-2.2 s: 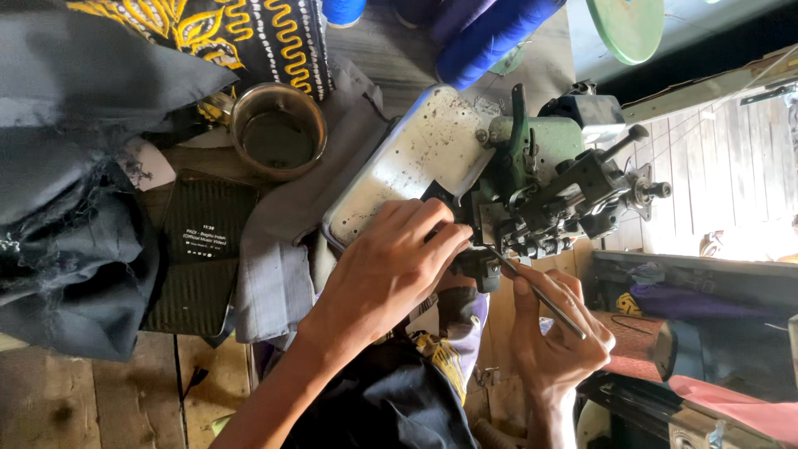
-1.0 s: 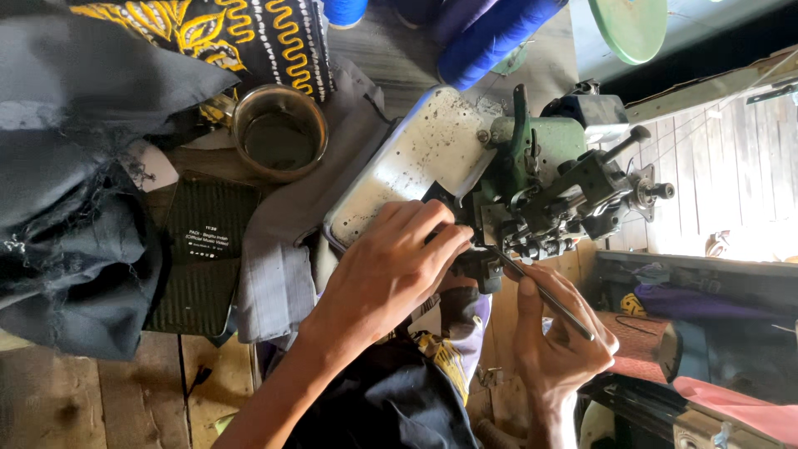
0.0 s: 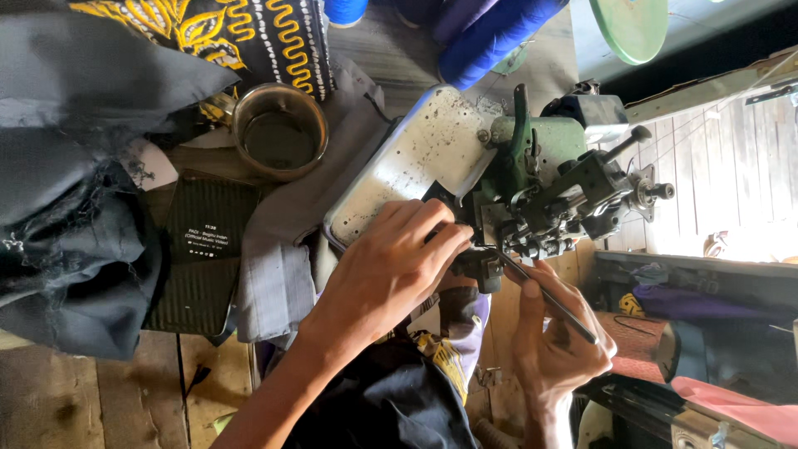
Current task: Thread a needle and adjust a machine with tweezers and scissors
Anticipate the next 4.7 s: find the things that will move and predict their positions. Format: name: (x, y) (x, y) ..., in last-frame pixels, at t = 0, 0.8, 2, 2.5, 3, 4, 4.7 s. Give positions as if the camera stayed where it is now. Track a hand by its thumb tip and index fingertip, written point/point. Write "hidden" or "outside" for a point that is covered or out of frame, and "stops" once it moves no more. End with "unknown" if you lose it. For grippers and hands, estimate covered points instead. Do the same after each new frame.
metal tweezers: (549, 298) (565, 296) (603, 352) (607, 353) outside hidden hidden
thin sewing thread: hidden hidden hidden hidden hidden (447, 334) (461, 317)
left hand: (464, 239)/(459, 246) (453, 236)/(462, 244) (482, 308)/(456, 286) (515, 393)/(496, 386) outside/(570, 432) (433, 348)/(436, 339) (448, 326)/(446, 328)
right hand: (534, 282)/(534, 272) (552, 283)/(545, 275) (605, 350)/(586, 342) (601, 355)/(574, 357) outside (622, 211)/(596, 227) (603, 234)/(610, 204)

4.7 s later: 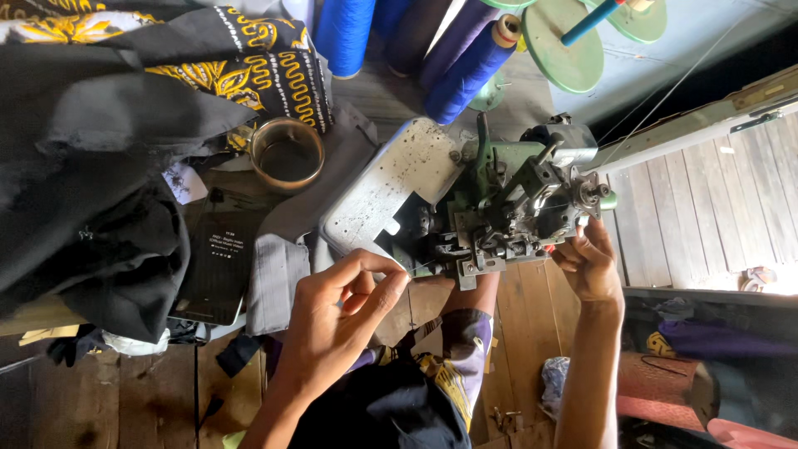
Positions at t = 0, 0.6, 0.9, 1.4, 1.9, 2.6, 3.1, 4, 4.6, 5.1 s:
metal tweezers: hidden hidden hidden (615, 284) (476, 352) (378, 350) (381, 338) (492, 315) stops
thin sewing thread: (413, 277) (422, 293) (441, 292) hidden hidden (223, 355) (290, 334) (429, 283) stops
left hand: (400, 281)/(403, 288) (412, 298)/(411, 307) (429, 300)/(429, 305) (384, 301)/(389, 311) (170, 328)/(206, 334) (150, 338)/(195, 337) (267, 339)/(291, 335) (418, 286)/(421, 289) stops
right hand: (572, 238)/(574, 209) (585, 223)/(577, 222) (587, 215)/(561, 219) (626, 277)/(614, 266) (508, 368)/(480, 341) (356, 353)/(359, 337) (398, 343)/(390, 337) (498, 320)/(489, 304) stops

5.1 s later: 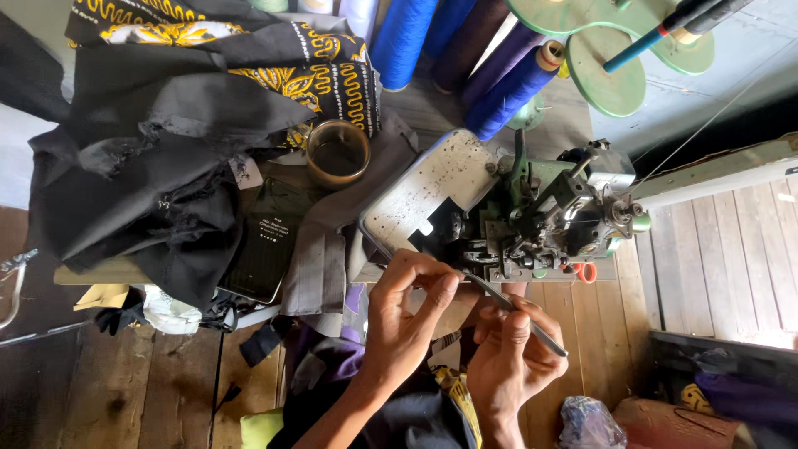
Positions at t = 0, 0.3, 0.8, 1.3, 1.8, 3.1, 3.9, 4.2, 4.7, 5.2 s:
metal tweezers: (517, 314) (522, 314) (517, 312) (498, 302) (496, 301) (493, 299) (493, 301) (491, 300) (482, 278) (463, 262)
left hand: (453, 278)/(457, 281) (446, 276)/(453, 276) (421, 257)/(425, 245) (417, 254)/(421, 244) (416, 253)/(421, 244) (415, 254)/(418, 245) (412, 254)/(416, 245) (410, 253)/(416, 245) (407, 248)/(412, 246) (404, 250)/(406, 239)
right hand: (520, 317)/(512, 306) (524, 321)/(521, 307) (514, 312)/(522, 308) (495, 293)/(500, 290) (498, 291)/(499, 289) (491, 287)/(495, 284) (488, 286)/(495, 287) (488, 288)/(492, 286) (484, 268)/(482, 267) (468, 259)/(458, 258)

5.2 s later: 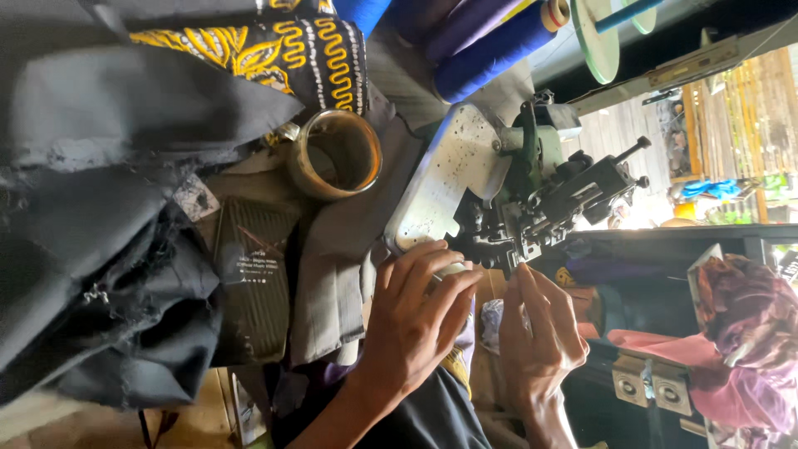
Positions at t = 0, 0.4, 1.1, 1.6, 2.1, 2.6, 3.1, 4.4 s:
metal tweezers: (521, 277) (511, 268) (515, 270) (506, 267) (498, 323) (576, 381) (586, 363) (567, 354)
left hand: (470, 283)/(479, 275) (462, 283)/(466, 275) (466, 281)/(471, 275) (462, 284)/(468, 273) (481, 283)/(488, 252) (448, 291)/(468, 295) (383, 375)/(404, 387) (544, 245)/(561, 251)
right hand: (524, 272)/(517, 275) (514, 269)/(509, 266) (512, 268)/(515, 263) (506, 268)/(505, 264) (506, 341)/(497, 340) (574, 385)/(577, 372) (595, 368)/(571, 345) (554, 354)/(521, 330)

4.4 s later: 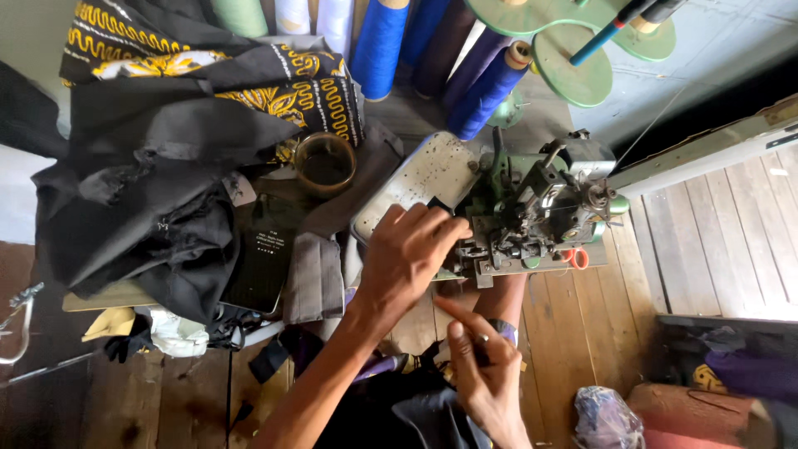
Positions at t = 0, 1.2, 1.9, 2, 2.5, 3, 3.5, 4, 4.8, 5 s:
metal tweezers: (474, 334) (566, 311) (498, 293) (498, 293) (502, 294) (495, 290) (494, 289) (492, 297) stops
left hand: (460, 229)/(464, 230) (425, 256)/(421, 240) (427, 254)/(422, 240) (425, 254)/(423, 240) (429, 252)/(423, 240) (430, 254)/(423, 241) stops
right hand: (452, 326)/(436, 306) (569, 301)/(544, 300) (490, 289)/(494, 284) (490, 288)/(493, 283) (494, 292)/(498, 285) (487, 286)/(492, 280) (487, 287)/(492, 280) (484, 292)/(486, 286) (479, 289)/(482, 283) (476, 294)/(480, 288)

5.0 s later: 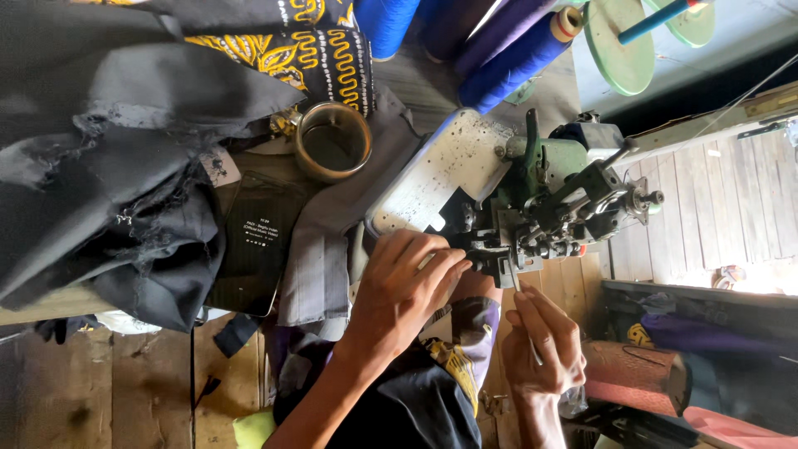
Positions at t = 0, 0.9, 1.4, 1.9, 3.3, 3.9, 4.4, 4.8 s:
metal tweezers: (524, 308) (517, 312) (518, 311) (518, 309) (518, 312) (519, 295) (503, 299) (502, 302)
right hand: (511, 306)/(515, 300) (503, 304)/(508, 300) (503, 304)/(508, 296) (505, 302)/(508, 296) (504, 309)/(509, 301) (508, 286)/(509, 283) (490, 297)/(495, 290) (486, 299)/(492, 292)

